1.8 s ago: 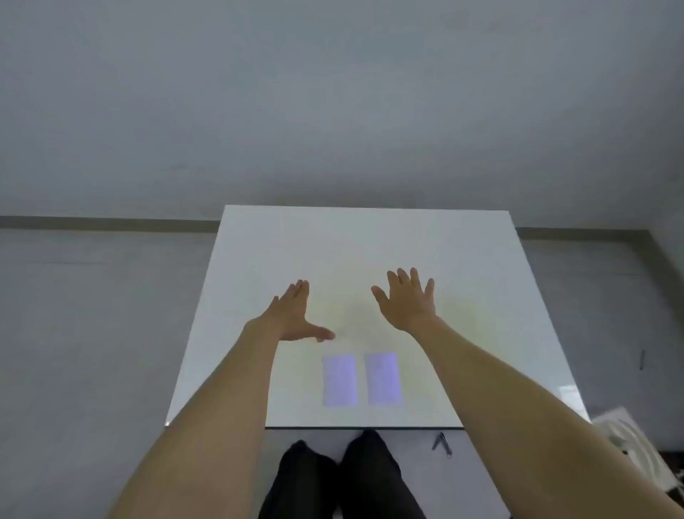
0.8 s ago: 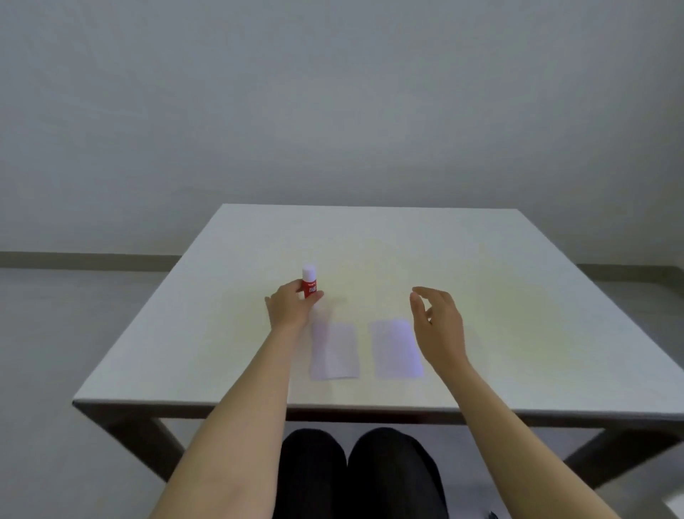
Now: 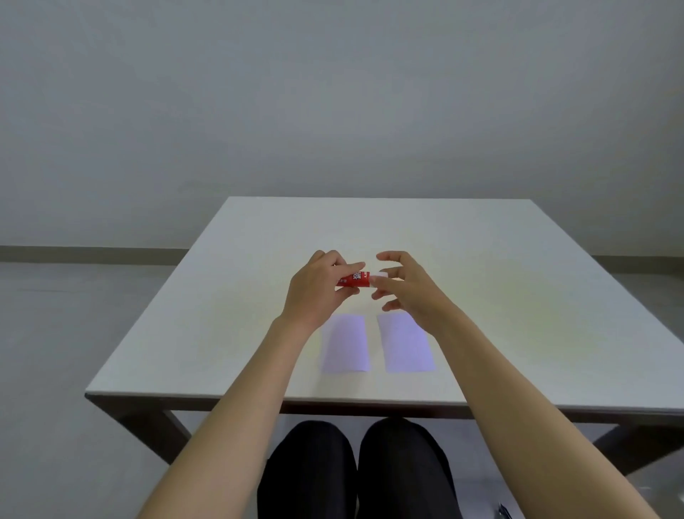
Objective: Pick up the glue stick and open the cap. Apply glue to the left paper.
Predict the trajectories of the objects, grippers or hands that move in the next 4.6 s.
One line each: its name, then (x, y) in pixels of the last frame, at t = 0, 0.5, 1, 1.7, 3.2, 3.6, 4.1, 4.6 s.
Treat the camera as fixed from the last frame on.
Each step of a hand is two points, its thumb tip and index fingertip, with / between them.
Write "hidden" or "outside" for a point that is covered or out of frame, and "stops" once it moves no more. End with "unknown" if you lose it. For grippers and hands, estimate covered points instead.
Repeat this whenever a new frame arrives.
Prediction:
red and white glue stick: (356, 279) (348, 288) (345, 300) (324, 287) (325, 243) (329, 249) stops
white glue stick cap: (378, 279) (369, 288) (365, 296) (445, 278) (440, 287) stops
left hand: (356, 283)/(363, 259) (346, 291)/(353, 269) (350, 306)/(351, 277) (330, 287)/(324, 286) (329, 236)/(325, 242) (337, 243)/(334, 251) stops
right hand: (370, 274)/(374, 262) (368, 265)/(368, 286) (366, 282)/(368, 301) (445, 282)/(444, 276) (348, 250)/(340, 255) (350, 250)/(345, 261) (353, 253)/(347, 260) (353, 247)/(350, 267)

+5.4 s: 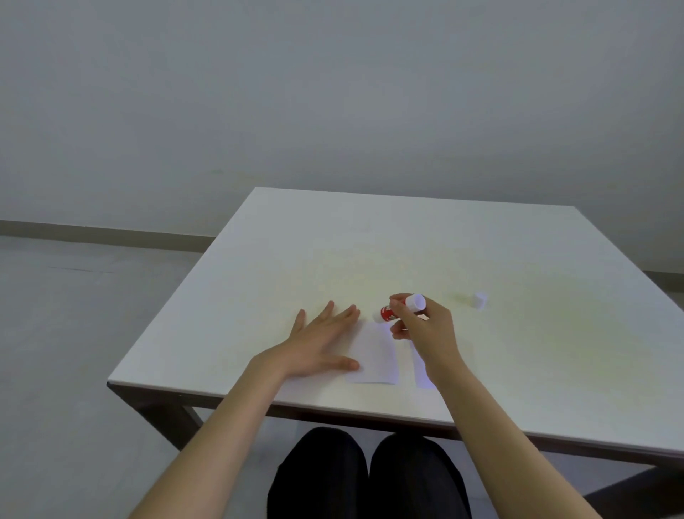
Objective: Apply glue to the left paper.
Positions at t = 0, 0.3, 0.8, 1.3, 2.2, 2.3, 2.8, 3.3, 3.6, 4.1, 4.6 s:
red and white glue stick: (397, 310) (380, 318) (375, 328) (388, 323) (404, 341) (404, 354) (397, 350) (383, 338) (382, 330) (398, 322) (374, 308)
left hand: (360, 361)/(357, 306) (359, 367)/(361, 312) (357, 366)/(358, 310) (358, 370)/(359, 313) (357, 370)/(359, 313) (358, 371)/(358, 313) (358, 370)/(359, 313) (358, 371)/(360, 313) (357, 373)/(359, 313) (358, 372)/(353, 306) (375, 303)/(377, 303)
right hand: (395, 302)/(390, 303) (372, 318)/(370, 314) (367, 329)/(365, 329) (381, 324)/(379, 325) (396, 341)/(394, 339) (395, 355)/(391, 356) (390, 349)/(385, 351) (375, 339)/(372, 339) (373, 332)/(370, 331) (400, 317)/(398, 310) (381, 307)/(369, 309)

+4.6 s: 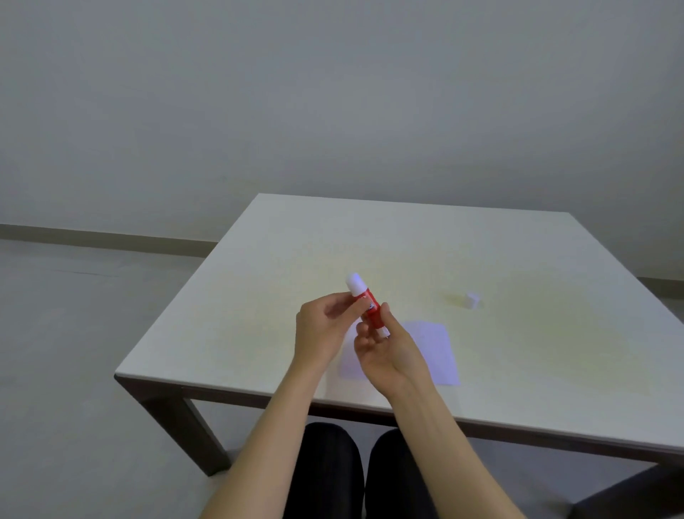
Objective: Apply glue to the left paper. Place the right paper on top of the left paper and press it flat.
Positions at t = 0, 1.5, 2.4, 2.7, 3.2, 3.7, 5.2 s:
red and white glue stick: (368, 304) (315, 280) stops
pale purple paper sheet: hidden (360, 347) (411, 289) (416, 281) (436, 313) (435, 342) (435, 351)
left hand: (369, 300)/(371, 300) (317, 274)/(314, 281) (408, 319)/(408, 317) (407, 301)/(407, 306) (411, 318)/(410, 315) (412, 341)/(397, 329) (414, 347)/(420, 329)
right hand: (375, 304)/(364, 306) (356, 368)/(354, 354) (440, 307)/(434, 301) (441, 299)/(431, 307) (463, 323)/(458, 325) (456, 353)/(454, 359) (463, 362)/(457, 349)

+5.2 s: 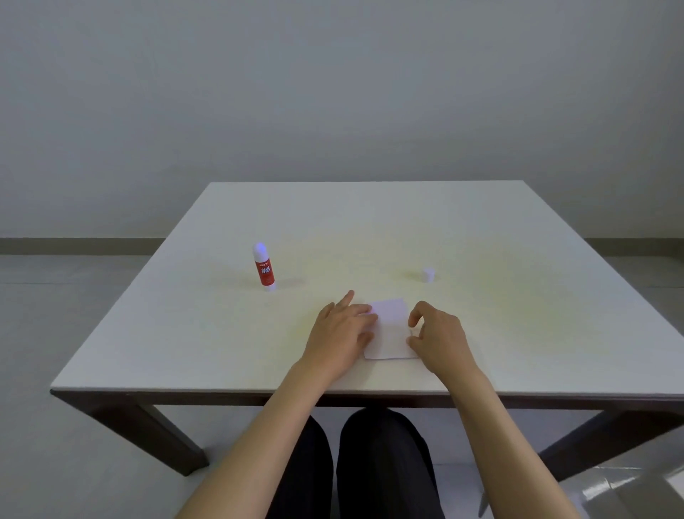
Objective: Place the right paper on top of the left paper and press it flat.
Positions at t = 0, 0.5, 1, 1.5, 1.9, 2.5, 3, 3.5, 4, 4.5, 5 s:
pale purple paper sheet: (388, 329) (386, 330) (386, 330) (385, 331) (374, 330) (328, 328) stops
left hand: (371, 326)/(377, 308) (379, 346)/(372, 302) (377, 347)/(369, 298) (378, 352)/(370, 300) (367, 349)/(358, 296) (329, 352)/(325, 297) (329, 354)/(324, 297) (329, 356)/(325, 298) (328, 358)/(325, 298) (288, 297)/(267, 275) (269, 267)/(270, 274)
right hand: (419, 336)/(413, 324) (420, 334)/(409, 301) (392, 331)/(401, 300) (377, 362)/(393, 319) (369, 360)/(380, 318) (304, 361)/(323, 307) (318, 380)/(334, 323) (315, 361)/(341, 310) (312, 373)/(325, 319) (334, 349)/(351, 295) (334, 347)/(353, 294)

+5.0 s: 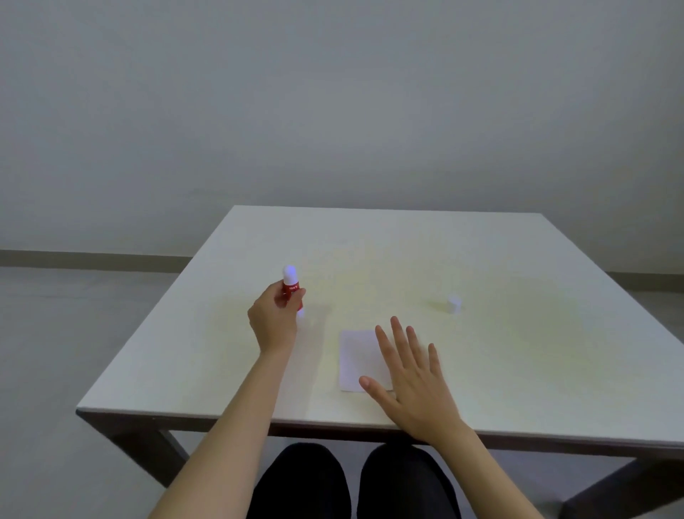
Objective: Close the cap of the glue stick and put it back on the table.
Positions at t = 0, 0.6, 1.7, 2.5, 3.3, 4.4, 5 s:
red and white glue stick: (292, 291) (357, 293) (344, 304) (355, 302) (337, 294) (336, 305) (335, 304)
white glue stick cap: (454, 304) (454, 304) (454, 304) (454, 304) (393, 281) (356, 298) (353, 297)
left hand: (297, 292)/(298, 299) (361, 290)/(366, 280) (354, 300)/(347, 296) (368, 297)/(354, 293) (344, 300)/(345, 292) (348, 312)/(351, 291) (348, 311)/(348, 295)
right hand: (365, 377)/(382, 323) (355, 323)/(342, 321) (345, 335)/(331, 334) (336, 326)/(368, 327) (400, 287)/(390, 271) (355, 289)/(361, 297) (346, 287)/(362, 295)

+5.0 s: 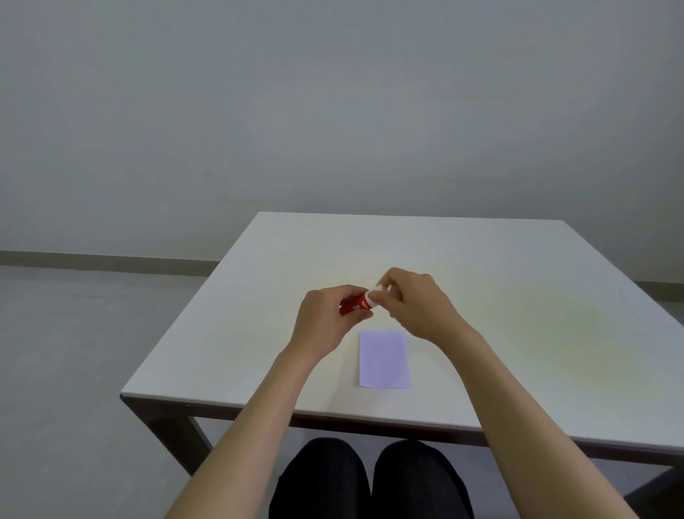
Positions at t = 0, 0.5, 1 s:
red and white glue stick: (356, 304) (336, 292) (329, 301)
white glue stick cap: (374, 296) (333, 273) (328, 283)
left hand: (369, 310)/(368, 295) (340, 283)/(329, 281) (332, 299)/(328, 294)
right hand: (367, 288)/(382, 296) (386, 333)/(406, 342) (388, 335)/(403, 342)

